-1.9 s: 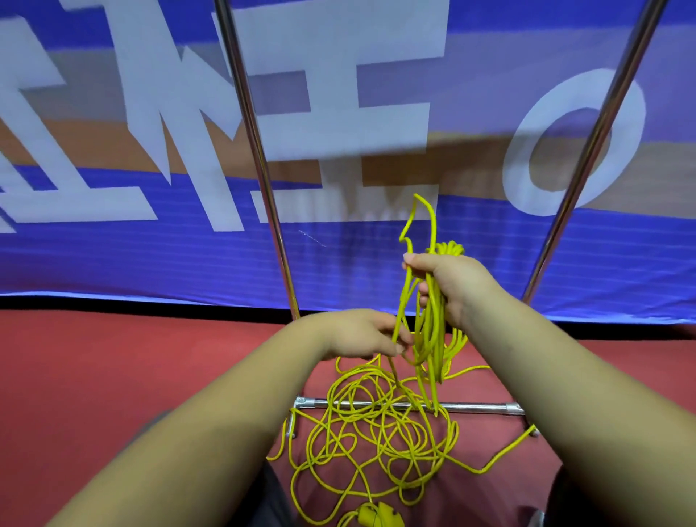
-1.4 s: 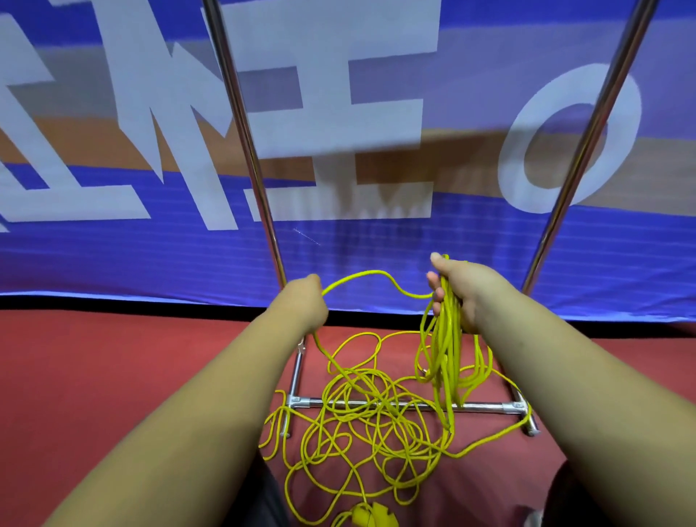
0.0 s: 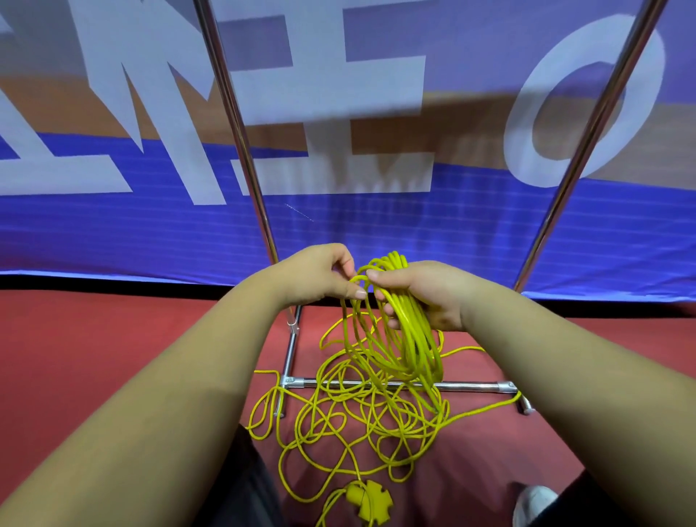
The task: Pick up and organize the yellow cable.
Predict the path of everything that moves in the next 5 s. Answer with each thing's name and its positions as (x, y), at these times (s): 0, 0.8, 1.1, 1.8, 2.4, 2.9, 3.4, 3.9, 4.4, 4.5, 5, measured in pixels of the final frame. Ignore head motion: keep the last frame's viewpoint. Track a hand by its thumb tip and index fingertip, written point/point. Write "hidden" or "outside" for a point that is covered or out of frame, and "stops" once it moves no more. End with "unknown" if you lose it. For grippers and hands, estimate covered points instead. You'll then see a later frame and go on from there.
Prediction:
yellow cable: (411, 324) (446, 310) (445, 310) (448, 308) (448, 321) (442, 327) (448, 308) (441, 276) (461, 290) (457, 295) (423, 297)
left hand: (365, 298)/(352, 278) (367, 266)/(377, 269) (380, 248)/(385, 229) (381, 267)/(378, 244) (387, 279)/(387, 276) (394, 263)/(383, 262) (396, 266)/(388, 261) (387, 347)/(393, 343) (367, 259)/(373, 275) (368, 248)/(375, 259) (337, 228)/(356, 236)
right hand: (365, 276)/(374, 295) (402, 240)/(410, 263) (394, 254)/(411, 265) (399, 244)/(409, 260) (400, 283)/(403, 297) (394, 253)/(417, 269) (415, 257)/(425, 252) (435, 218)/(447, 220) (430, 231)/(446, 242) (418, 241)/(435, 255) (389, 251)/(385, 252)

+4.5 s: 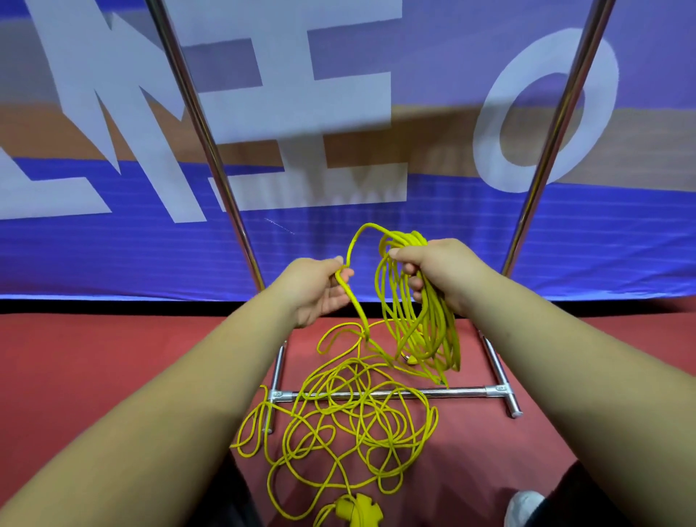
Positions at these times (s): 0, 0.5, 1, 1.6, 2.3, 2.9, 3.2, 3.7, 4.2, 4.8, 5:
yellow cable: (430, 304) (396, 308) (409, 299) (433, 305) (422, 306) (387, 331) (391, 324) (404, 317) (406, 307) (400, 291) (411, 281)
left hand: (342, 261)/(349, 271) (310, 242)/(329, 250) (390, 332)/(392, 330) (270, 285)/(272, 284) (343, 305)/(349, 311) (347, 275)/(339, 273) (342, 269)/(335, 267) (339, 287)/(334, 286) (329, 277)/(325, 280) (312, 301)/(306, 305) (316, 289)/(301, 303)
right hand: (388, 252)/(405, 266) (359, 263)/(357, 264) (381, 245)/(377, 252) (411, 252)/(408, 252) (396, 258)/(395, 262) (344, 272)/(355, 291) (348, 269)/(367, 284) (368, 255)/(376, 262) (373, 246)/(373, 253) (394, 214)/(400, 226) (421, 201)/(428, 211)

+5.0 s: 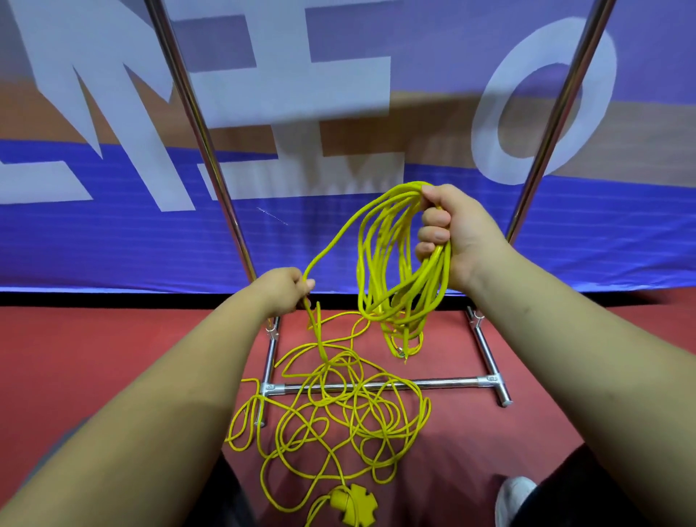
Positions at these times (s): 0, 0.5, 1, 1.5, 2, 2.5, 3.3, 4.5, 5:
yellow cable: (410, 272) (418, 284) (428, 288) (438, 290) (436, 295) (439, 298) (403, 322) stops
left hand: (312, 280)/(296, 295) (299, 199)/(305, 218) (296, 239)/(306, 237) (261, 281)/(267, 273) (274, 254)/(271, 262) (325, 297)/(346, 302) (344, 278)/(322, 277) (337, 283)/(335, 274) (338, 300)/(333, 292)
right hand: (423, 190)/(431, 199) (417, 209)/(423, 218) (429, 208)/(431, 215) (445, 211)/(448, 221) (438, 220)/(441, 228) (429, 219)/(436, 231) (372, 277)/(374, 286) (354, 257)/(364, 281) (360, 274)/(371, 281)

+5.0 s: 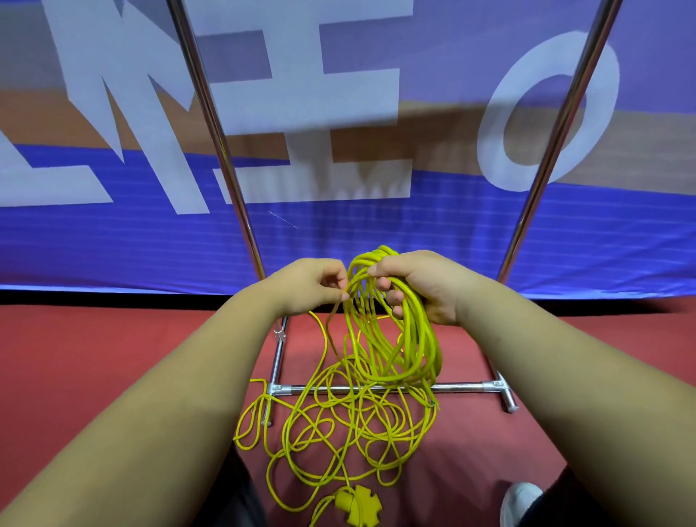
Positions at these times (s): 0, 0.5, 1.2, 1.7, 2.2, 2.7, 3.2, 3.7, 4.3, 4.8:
yellow cable: (411, 321) (413, 321) (423, 286) (439, 293) (414, 324) (394, 321) (396, 319) (396, 315) (396, 316) (397, 323)
left hand: (346, 299)/(342, 291) (347, 266)/(342, 269) (323, 278)/(311, 292) (316, 307)/(353, 319) (371, 282)/(353, 270) (348, 272)/(330, 268) (344, 261)/(349, 262) (329, 284)/(328, 283) (344, 301)/(342, 291) (348, 287)/(345, 281)
right hand: (368, 274)/(379, 280) (369, 254)/(379, 265) (421, 208)/(427, 218) (435, 220)/(444, 229) (384, 274)/(380, 278) (366, 284)/(360, 284) (370, 270)/(360, 279) (366, 273)/(363, 281) (360, 270)/(364, 280) (358, 265)/(362, 275)

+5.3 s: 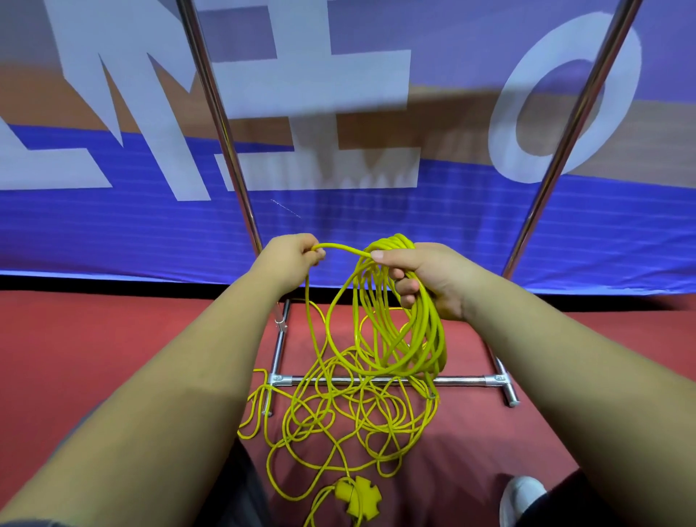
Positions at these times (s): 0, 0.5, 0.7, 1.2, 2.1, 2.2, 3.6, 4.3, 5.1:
yellow cable: (411, 315) (419, 333) (412, 331) (419, 292) (433, 291) (430, 301) (399, 307) (411, 308) (404, 319)
left hand: (318, 251)/(317, 261) (324, 247)/(324, 254) (324, 250)/(316, 261) (291, 277)/(281, 291) (352, 307)/(377, 310) (353, 293)/(390, 299) (363, 304)/(340, 302) (324, 292)/(325, 292) (340, 261)/(347, 259)
right hand: (371, 255)/(394, 266) (370, 286)/(380, 300) (368, 277)/(375, 285) (421, 224)/(429, 233) (414, 228)/(412, 236) (402, 244)/(398, 250) (369, 266)/(369, 273) (380, 263)/(375, 273) (368, 272)/(374, 282)

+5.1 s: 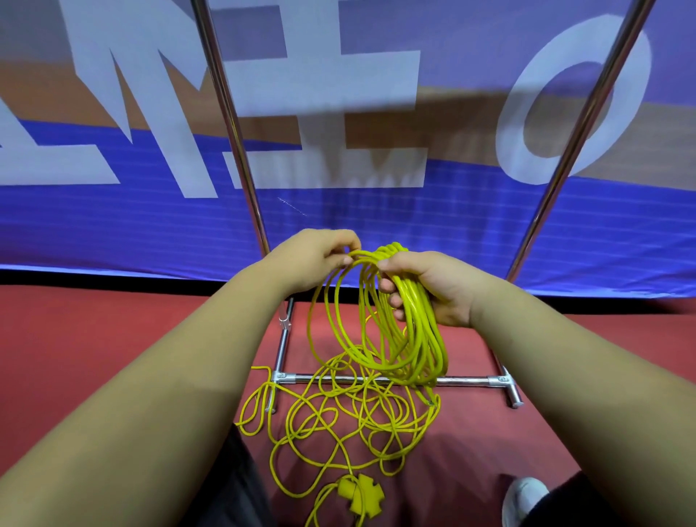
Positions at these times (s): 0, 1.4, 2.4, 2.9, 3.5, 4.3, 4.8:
yellow cable: (411, 317) (420, 312) (432, 285) (419, 301) (411, 310) (411, 332) (409, 329)
left hand: (348, 259)/(354, 257) (318, 259)/(314, 269) (351, 295)/(341, 293) (390, 277)/(378, 303) (367, 297)/(349, 224) (384, 295)/(420, 222) (372, 270)/(390, 247)
right hand: (376, 270)/(382, 280) (387, 249)/(399, 260) (430, 224)/(440, 227) (397, 234)/(403, 249) (389, 282)/(391, 282) (412, 294)/(405, 297) (397, 273)/(399, 284)

